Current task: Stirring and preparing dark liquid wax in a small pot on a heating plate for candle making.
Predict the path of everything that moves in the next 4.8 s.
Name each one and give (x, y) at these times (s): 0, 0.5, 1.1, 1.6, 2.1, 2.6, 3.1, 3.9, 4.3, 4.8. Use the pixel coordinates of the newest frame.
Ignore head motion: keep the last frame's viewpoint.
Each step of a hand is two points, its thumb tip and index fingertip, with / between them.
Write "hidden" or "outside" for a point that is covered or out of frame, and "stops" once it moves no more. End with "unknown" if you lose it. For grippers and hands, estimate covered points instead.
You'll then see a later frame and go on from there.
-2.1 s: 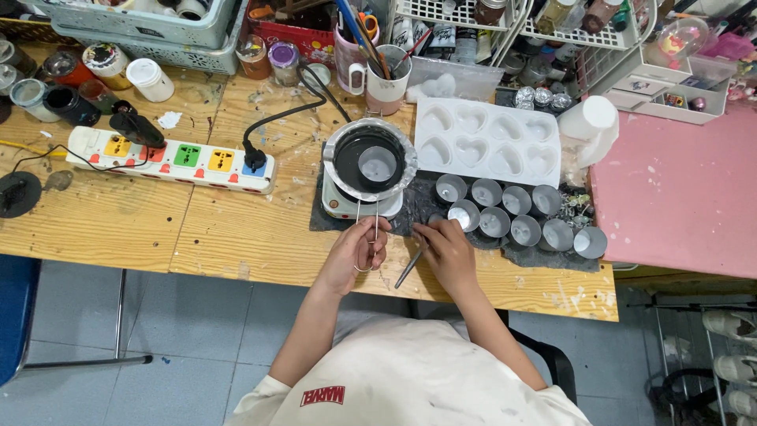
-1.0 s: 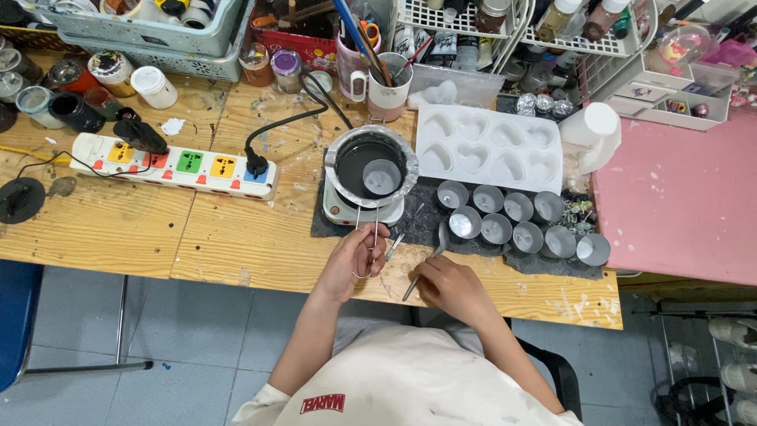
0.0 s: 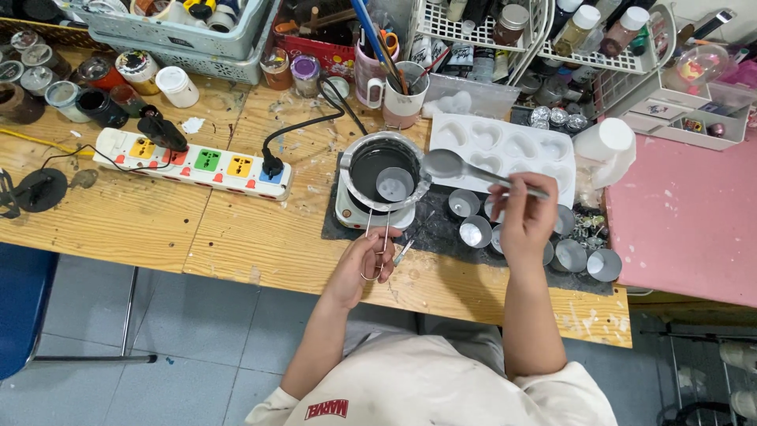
metal spoon: (479, 173) (412, 152) (433, 148) (440, 151) (413, 188) (418, 171) (434, 150) (417, 169) (425, 156) (410, 169)
small round tealight cup: (394, 183) (394, 183) (389, 176) (386, 174) (387, 161) (385, 158) (379, 165) (383, 160) (380, 164) (380, 166)
right hand: (517, 183)/(517, 179) (429, 142)/(427, 143) (473, 132)/(466, 136) (468, 152)/(465, 151) (418, 189)/(415, 185) (455, 160)/(448, 164) (459, 155)/(457, 151) (452, 159)/(447, 163) (451, 157)/(449, 153) (423, 176)/(420, 172)

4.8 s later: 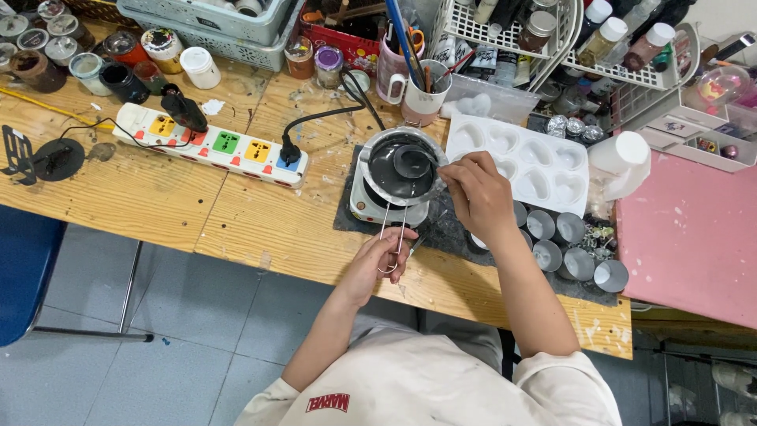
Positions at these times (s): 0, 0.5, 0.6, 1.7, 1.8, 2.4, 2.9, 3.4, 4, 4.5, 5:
metal spoon: (434, 167) (444, 169) (441, 172) (430, 180) (424, 176) (422, 180) (421, 185) (431, 188) (431, 191) (421, 193) (432, 179)
small round tealight cup: (410, 161) (408, 176) (409, 179) (409, 169) (407, 165) (401, 171) (404, 166) (413, 172) (412, 176) (398, 176) (411, 165)
left hand: (393, 235)/(414, 238) (393, 236)/(414, 239) (394, 236)/(415, 239) (379, 230)/(395, 233) (387, 232)/(388, 232) (405, 237)/(390, 246) (373, 220)/(409, 242) (380, 223)/(410, 243) stops
right hand: (446, 175)/(444, 171) (469, 171)/(466, 170) (466, 174)/(463, 173) (442, 189)/(437, 181) (441, 189)/(434, 179) (437, 200)/(432, 190) (433, 201)/(432, 190) (439, 204)/(438, 196) (439, 206)/(439, 198) (435, 205)/(433, 198) (444, 197)/(440, 187)

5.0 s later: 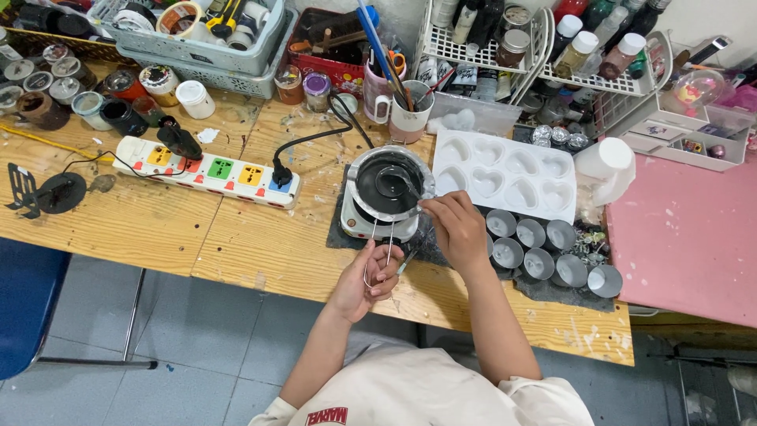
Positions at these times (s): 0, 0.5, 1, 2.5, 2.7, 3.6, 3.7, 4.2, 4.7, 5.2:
metal spoon: (414, 194) (413, 208) (404, 199) (421, 200) (415, 202) (412, 201) (408, 201) (405, 216) stops
small round tealight cup: (393, 182) (387, 197) (377, 186) (399, 189) (393, 186) (393, 187) (389, 184) (392, 197) (396, 200) (389, 196)
left hand: (368, 240)/(399, 257) (369, 241)/(398, 258) (369, 240)/(398, 258) (371, 242)/(402, 254) (374, 245)/(407, 257) (372, 249)/(406, 257) (373, 249)/(406, 257) (386, 269)/(399, 283) (387, 256)/(405, 273) (394, 265)/(414, 278)
right hand: (427, 211)/(421, 201) (432, 215)/(427, 212) (419, 211)/(415, 203) (435, 216)/(431, 210) (424, 213)/(422, 206) (424, 223)/(420, 212) (422, 227)/(417, 214) (411, 249)/(410, 236) (422, 235)/(424, 229) (425, 229)/(422, 221)

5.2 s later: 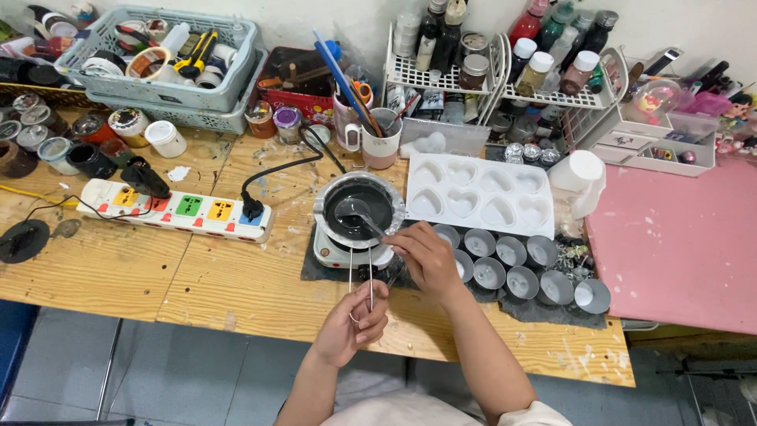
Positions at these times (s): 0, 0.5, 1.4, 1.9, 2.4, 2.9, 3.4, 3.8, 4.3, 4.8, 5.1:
metal spoon: (374, 230) (378, 220) (374, 226) (383, 221) (387, 226) (379, 221) (390, 219) (396, 215) (385, 219) (387, 222) (394, 216)
right hand: (391, 246)/(387, 238) (390, 242)/(388, 231) (390, 242)/(387, 235) (394, 238)/(393, 233) (403, 236)/(402, 236) (392, 234)/(390, 230) (422, 218)/(411, 221) (435, 216)/(422, 217) (406, 221)/(400, 223) (424, 216)/(414, 217) (437, 211)/(423, 215)

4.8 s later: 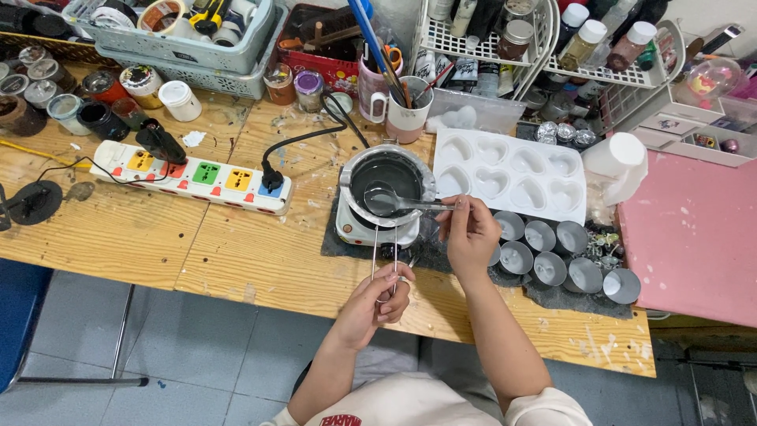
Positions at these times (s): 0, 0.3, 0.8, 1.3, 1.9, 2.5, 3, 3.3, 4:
metal spoon: (418, 205) (425, 199) (426, 185) (427, 189) (424, 181) (420, 172) (413, 175) (401, 172) (414, 204)
small round tealight cup: (380, 198) (380, 197) (376, 192) (391, 203) (386, 189) (389, 197) (389, 200) (394, 199) (383, 176)
right hand: (459, 201)/(447, 201) (473, 196)/(457, 199) (448, 190)/(442, 190) (447, 167)/(439, 178) (478, 159)/(456, 171) (445, 179)/(439, 180) (441, 154)/(427, 164) (442, 145)/(427, 157) (423, 203)/(421, 206)

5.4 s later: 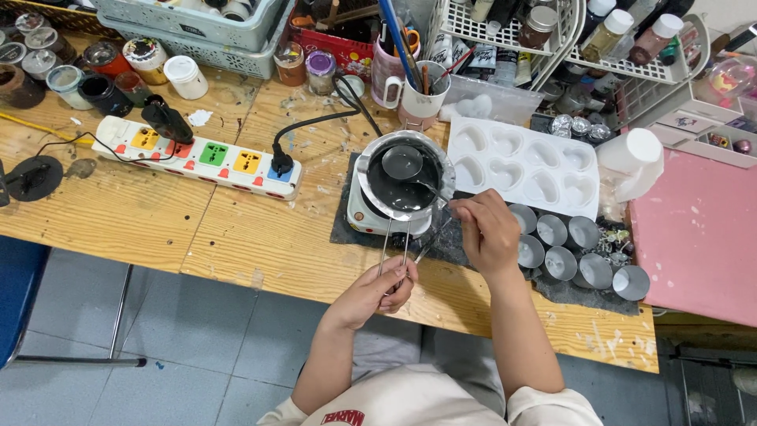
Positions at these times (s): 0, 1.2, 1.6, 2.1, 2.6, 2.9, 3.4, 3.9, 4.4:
metal spoon: (438, 194) (446, 173) (442, 188) (440, 186) (448, 173) (442, 181) (454, 169) (444, 183) (428, 167)
small round tealight cup: (402, 162) (412, 175) (401, 192) (401, 190) (399, 184) (400, 184) (398, 190) (398, 190) (408, 195)
right hand: (456, 203)/(453, 203) (482, 180)/(474, 179) (473, 173)/(463, 180) (497, 171)/(477, 180) (492, 178)/(475, 178) (481, 186)/(470, 187) (480, 187)/(476, 190) (457, 181)/(453, 185) (477, 153)/(460, 160)

